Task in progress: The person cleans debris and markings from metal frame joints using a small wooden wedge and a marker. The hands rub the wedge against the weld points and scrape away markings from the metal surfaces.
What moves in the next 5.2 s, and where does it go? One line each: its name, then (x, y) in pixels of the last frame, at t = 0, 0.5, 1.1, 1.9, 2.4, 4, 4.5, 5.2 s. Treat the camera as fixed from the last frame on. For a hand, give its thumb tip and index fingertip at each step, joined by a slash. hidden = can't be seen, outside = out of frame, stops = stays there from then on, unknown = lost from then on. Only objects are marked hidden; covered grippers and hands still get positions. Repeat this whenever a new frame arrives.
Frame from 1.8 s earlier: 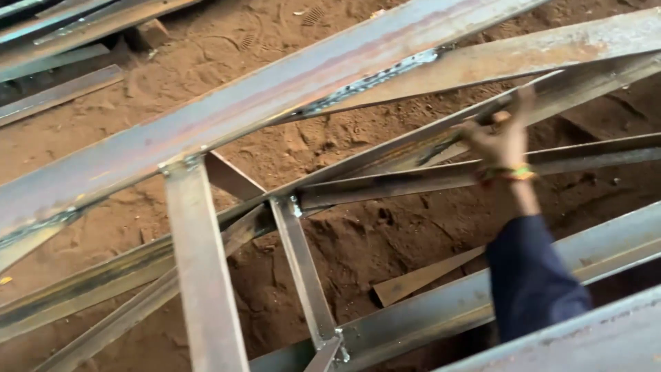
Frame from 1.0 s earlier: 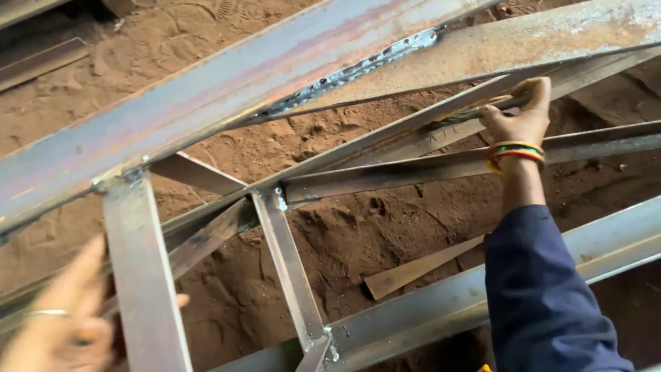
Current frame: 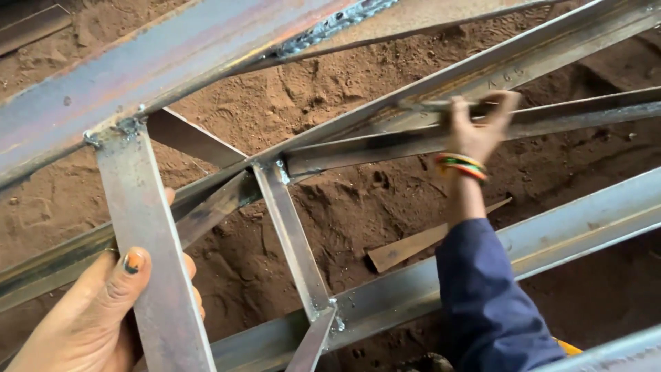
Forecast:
metal twist drill bit: (446, 106) (427, 116) (420, 110) (366, 122) (361, 120) (366, 119) (366, 113) (499, 61)
left hand: (134, 248)/(149, 230) (131, 244)/(146, 221) (135, 244)/(149, 221) (144, 243)/(171, 248) (152, 250)/(177, 241) (144, 257)/(165, 234) (150, 250)/(160, 238) (151, 252)/(167, 240)
right hand: (454, 96)/(481, 95) (429, 111)/(451, 115) (429, 99)/(450, 99) (361, 116)/(380, 111) (364, 110)/(378, 106) (395, 107)/(400, 103) (390, 93)/(394, 81) (500, 50)/(521, 29)

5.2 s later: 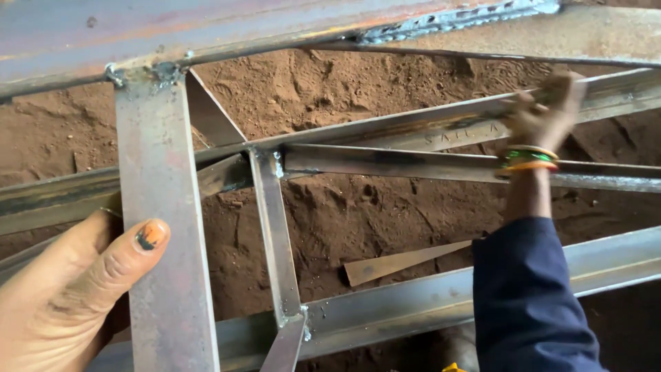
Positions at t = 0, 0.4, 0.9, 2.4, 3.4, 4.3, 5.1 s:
metal twist drill bit: (516, 106) (546, 119) (512, 113) (471, 107) (492, 107) (470, 117) (364, 120)
left hand: (154, 219)/(161, 209) (152, 216)/(155, 215) (145, 230)/(142, 210) (132, 230)/(134, 221) (137, 252)/(125, 233) (147, 229)/(159, 218) (149, 234)/(160, 222)
right hand: (519, 96)/(544, 82) (538, 108)/(589, 97) (525, 97)/(557, 97) (491, 85)/(516, 79) (502, 91)/(525, 87) (475, 95)/(495, 93) (375, 110)/(387, 106)

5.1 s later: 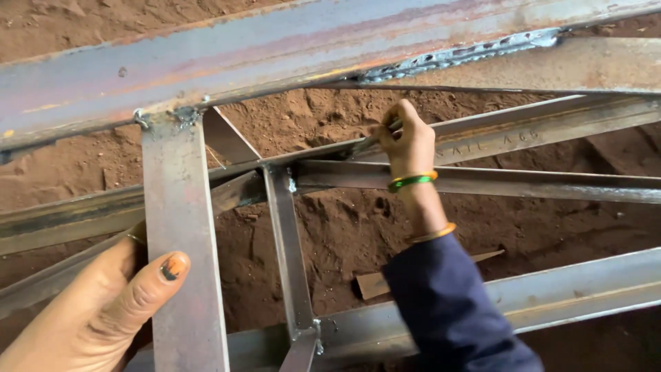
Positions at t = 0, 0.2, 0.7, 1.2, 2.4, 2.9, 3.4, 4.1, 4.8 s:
metal twist drill bit: (374, 138) (451, 145) (462, 162) (403, 178) (388, 173) (388, 174) (431, 173) (361, 173) (392, 177)
left hand: (175, 251)/(182, 237) (177, 251)/(187, 233) (153, 278)/(210, 239) (129, 303)/(206, 240) (139, 300)/(202, 252) (132, 310)/(192, 259) (159, 284)/(201, 245) (147, 301)/(209, 235) (150, 293)/(205, 246)
right hand: (385, 128)/(395, 125) (460, 129)/(473, 135) (465, 153)/(491, 144) (417, 183)/(431, 184) (411, 170)/(419, 174) (417, 170)/(422, 175) (448, 174)/(469, 178) (389, 168)/(407, 168) (410, 182)/(427, 190)

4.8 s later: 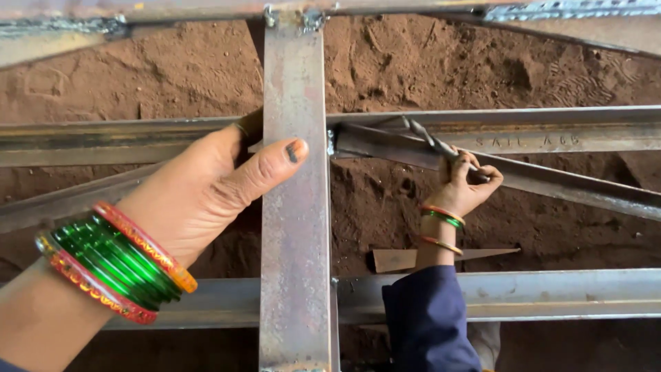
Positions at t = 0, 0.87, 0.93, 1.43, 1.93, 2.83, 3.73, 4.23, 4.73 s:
metal twist drill bit: (442, 148) (357, 160) (351, 166) (393, 157) (380, 204) (359, 285) (321, 199) (325, 183) (323, 197)
long flat brown wedge: (415, 257) (415, 257) (415, 257) (415, 257) (415, 257) (415, 257) (448, 289) (397, 262) (400, 308)
left hand: (293, 153)/(299, 152) (274, 161)/(297, 170) (286, 164)/(304, 173) (327, 158)/(334, 162) (348, 168)/(349, 160) (358, 283)/(372, 291) (323, 215)/(329, 217) (325, 210)/(334, 201) (325, 208)/(332, 199)
right hand: (460, 154)/(475, 164) (352, 161)/(369, 154) (343, 168)/(360, 157) (372, 179)/(372, 140) (511, 267)/(511, 232) (469, 305)/(468, 298) (432, 281)/(431, 262) (378, 259)/(386, 244) (383, 292)/(383, 272)

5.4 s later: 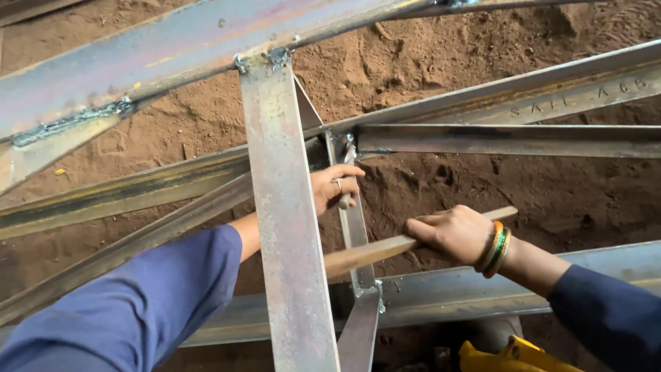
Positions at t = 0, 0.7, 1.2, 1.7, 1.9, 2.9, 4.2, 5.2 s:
metal twist drill bit: (347, 176) (347, 175) (348, 171) (345, 167) (344, 175) (352, 165) (334, 166) (344, 160)
long flat brown wedge: (398, 245) (399, 265) (399, 252) (396, 207) (405, 258) (405, 252) (440, 144) (514, 171)
left hand: (352, 184)/(360, 177) (353, 196)/(359, 186) (358, 180)/(360, 174) (347, 199)/(352, 193) (343, 188)/(349, 193) (368, 187)/(361, 176) (350, 177)/(339, 169) (357, 181)/(350, 171)
right hand: (421, 247)/(418, 232) (419, 261)/(418, 247) (413, 235)/(413, 221) (412, 221)/(414, 205) (420, 230)/(415, 221) (417, 263)/(420, 244) (450, 150)/(453, 145) (521, 187)/(529, 181)

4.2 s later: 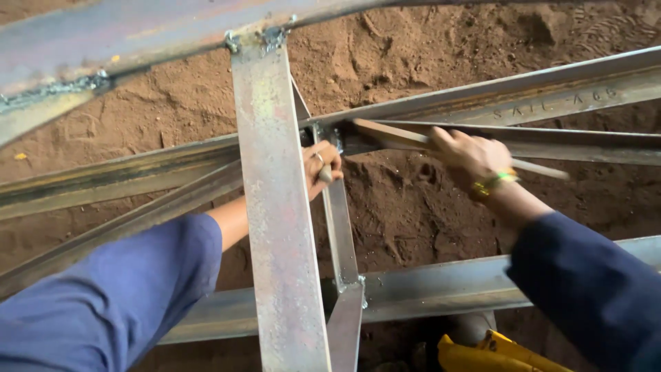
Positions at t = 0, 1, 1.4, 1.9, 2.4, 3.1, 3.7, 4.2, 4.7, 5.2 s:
metal twist drill bit: (328, 163) (340, 157) (336, 149) (340, 149) (344, 150) (334, 162) (347, 145) (339, 155) (334, 168) (335, 149)
long flat brown wedge: (434, 144) (504, 171) (491, 181) (389, 188) (389, 228) (388, 226) (382, 202) (373, 228) (383, 241) (385, 216)
left hand: (345, 174)/(333, 167) (352, 179)/(345, 169) (354, 163)/(343, 151) (350, 164)/(350, 156) (360, 169)/(353, 157) (341, 173)/(341, 167) (354, 167)/(355, 162) (347, 169)/(349, 160) (340, 189)/(340, 181) (343, 168)/(342, 159)
right hand: (443, 149)/(446, 145) (511, 187)/(519, 182) (490, 197)/(492, 174) (391, 197)/(398, 186) (386, 251)/(401, 222) (390, 242)/(394, 218) (383, 221)/(386, 200) (384, 240)/(391, 218) (390, 255)/(391, 231) (391, 225)/(403, 204)

